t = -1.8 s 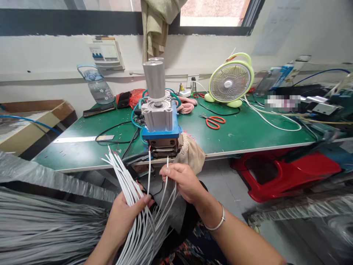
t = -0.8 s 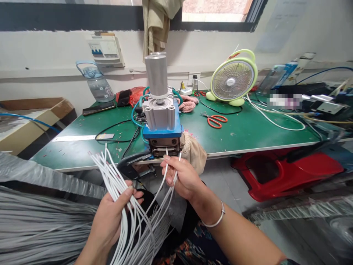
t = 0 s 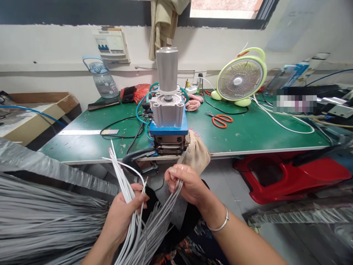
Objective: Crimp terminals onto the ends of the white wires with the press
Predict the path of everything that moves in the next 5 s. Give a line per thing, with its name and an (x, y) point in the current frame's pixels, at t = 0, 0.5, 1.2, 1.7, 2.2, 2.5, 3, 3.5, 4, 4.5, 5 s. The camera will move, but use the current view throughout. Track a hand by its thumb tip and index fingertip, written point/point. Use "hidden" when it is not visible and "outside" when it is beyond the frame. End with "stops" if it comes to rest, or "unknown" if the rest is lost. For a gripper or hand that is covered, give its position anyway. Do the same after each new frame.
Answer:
left hand: (146, 194)/(141, 189) (161, 218)/(153, 221) (124, 191)/(121, 188) (141, 194)/(137, 188) (145, 188)/(136, 181) (151, 184)/(144, 178) (129, 167)/(129, 165) (153, 187)/(144, 189) (142, 172)/(135, 170) (153, 183)/(147, 179) (149, 175)/(148, 173)
right hand: (171, 168)/(169, 179) (154, 179)/(152, 179) (173, 150)/(167, 155) (166, 167)/(161, 174) (166, 165)/(164, 173) (156, 174)/(154, 186) (173, 153)/(169, 161) (169, 166)/(162, 171) (172, 151)/(169, 154) (176, 162)/(174, 174) (168, 157)/(164, 165)

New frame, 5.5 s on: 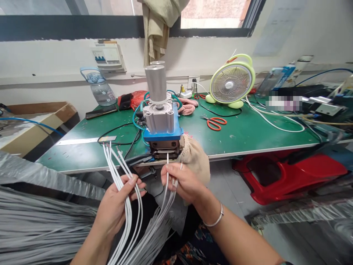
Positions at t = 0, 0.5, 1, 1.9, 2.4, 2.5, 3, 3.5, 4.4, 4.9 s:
bundle of white wires: (141, 236) (143, 235) (143, 237) (144, 237) (144, 232) (145, 232) (149, 231) (150, 230) (153, 230) (155, 227)
left hand: (137, 177)/(135, 177) (153, 190)/(148, 185) (134, 177)/(136, 176) (126, 174)/(128, 165) (127, 179)/(128, 170) (126, 178)/(129, 173) (156, 204)/(151, 203) (132, 182)/(134, 179) (153, 197)/(149, 187) (111, 174)/(118, 167)
right hand: (167, 164)/(163, 173) (159, 168)/(159, 176) (169, 161)/(167, 166) (166, 161)/(163, 167) (167, 166)/(165, 173) (167, 170)/(164, 179) (162, 176)/(158, 178) (168, 152)/(164, 158) (161, 167)/(161, 178) (168, 154)/(169, 162)

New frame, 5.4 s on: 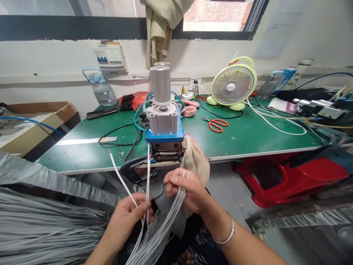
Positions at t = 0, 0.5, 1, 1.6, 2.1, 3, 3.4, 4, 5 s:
left hand: (148, 201)/(151, 200) (150, 206)/(152, 206) (140, 194)/(141, 193) (140, 193)/(141, 192) (143, 195)/(145, 194) (138, 192)/(140, 190) (147, 198)/(148, 196) (142, 195)/(143, 192) (122, 176)/(125, 169)
right hand: (169, 177)/(167, 181) (168, 162)/(166, 168) (169, 163)/(168, 172) (170, 156)/(168, 161) (168, 171)/(167, 183) (170, 160)/(169, 167) (167, 169)/(166, 177) (168, 165)/(168, 175) (170, 156)/(168, 163)

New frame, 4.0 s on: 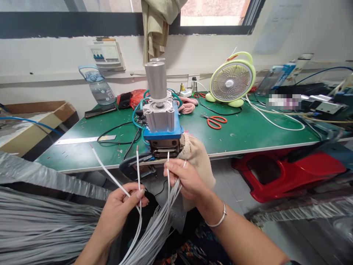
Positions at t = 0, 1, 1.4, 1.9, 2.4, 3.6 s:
bundle of white wires: (156, 232) (153, 230) (152, 232) (154, 236) (155, 231) (144, 243)
left hand: (141, 191)/(142, 189) (121, 173)/(124, 166) (133, 181)/(139, 180) (161, 203)/(168, 203) (157, 200)/(163, 196) (160, 196)/(161, 194)
right hand: (167, 161)/(166, 171) (168, 153)/(166, 160) (164, 166)/(164, 178) (163, 165)/(158, 174) (167, 150)/(165, 158) (155, 197)/(152, 203)

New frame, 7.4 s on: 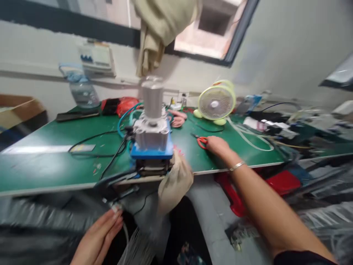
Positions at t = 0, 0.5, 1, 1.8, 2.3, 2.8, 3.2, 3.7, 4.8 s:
red-handled scissors: (202, 141) (183, 180) (152, 242) (154, 251) (154, 250) (154, 251) (155, 253) stops
single white wire: (125, 228) (128, 226) (128, 239) (135, 245) (135, 240) (136, 243) (137, 242) (138, 243) (137, 248)
left hand: (120, 216)/(120, 209) (129, 218)/(130, 214) (134, 231)/(133, 227) (139, 241)/(138, 236) (140, 239)/(139, 235) (139, 242)/(138, 239) (141, 243)/(140, 240) (142, 242)/(139, 242) (140, 247)/(140, 247)

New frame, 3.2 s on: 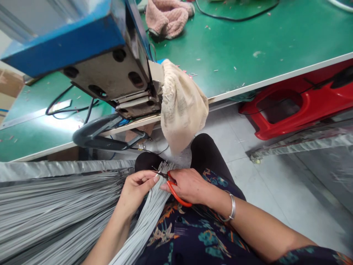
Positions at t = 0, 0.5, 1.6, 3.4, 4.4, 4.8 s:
red-handled scissors: (173, 185) (173, 185) (174, 186) (231, 31) outside outside
single white wire: (155, 178) (156, 178) (156, 182) (137, 170) (132, 162) (132, 159)
left hand: (159, 178)/(158, 176) (159, 178)/(157, 177) (158, 181)/(159, 180) (137, 167)/(143, 158) (98, 164)/(106, 160) (93, 165)/(101, 160)
right hand: (161, 186)/(172, 184) (162, 186)/(173, 184) (163, 189)/(176, 186) (229, 37)/(244, 30) (131, 113)/(132, 122) (140, 102)/(134, 107)

